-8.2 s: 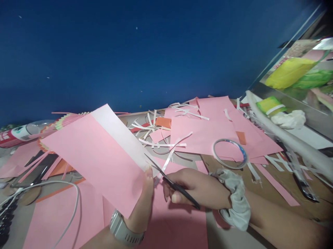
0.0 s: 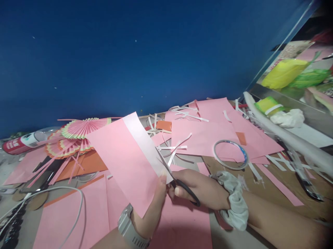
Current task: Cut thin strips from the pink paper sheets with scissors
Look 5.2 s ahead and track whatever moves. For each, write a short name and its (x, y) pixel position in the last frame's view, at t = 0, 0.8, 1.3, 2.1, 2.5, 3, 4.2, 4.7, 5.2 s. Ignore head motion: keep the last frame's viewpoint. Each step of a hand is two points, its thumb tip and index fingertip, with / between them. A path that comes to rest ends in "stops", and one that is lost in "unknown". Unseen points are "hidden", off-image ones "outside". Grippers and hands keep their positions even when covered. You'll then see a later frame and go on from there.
pink paper sheet with white border: hidden hidden (132, 159) (135, 160) (136, 160) (137, 159) (138, 159) stops
right hand: (170, 191)/(172, 195) (168, 190)/(173, 195) (166, 190)/(173, 194) (166, 188)/(172, 194) (166, 186)/(172, 193) (166, 184)/(171, 192) (166, 183)/(169, 191) stops

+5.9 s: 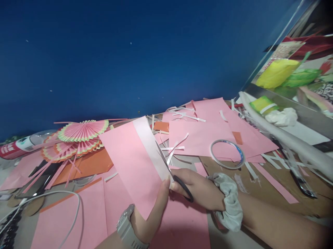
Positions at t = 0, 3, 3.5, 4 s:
left hand: (167, 178)/(169, 164) (172, 183)/(177, 177) stops

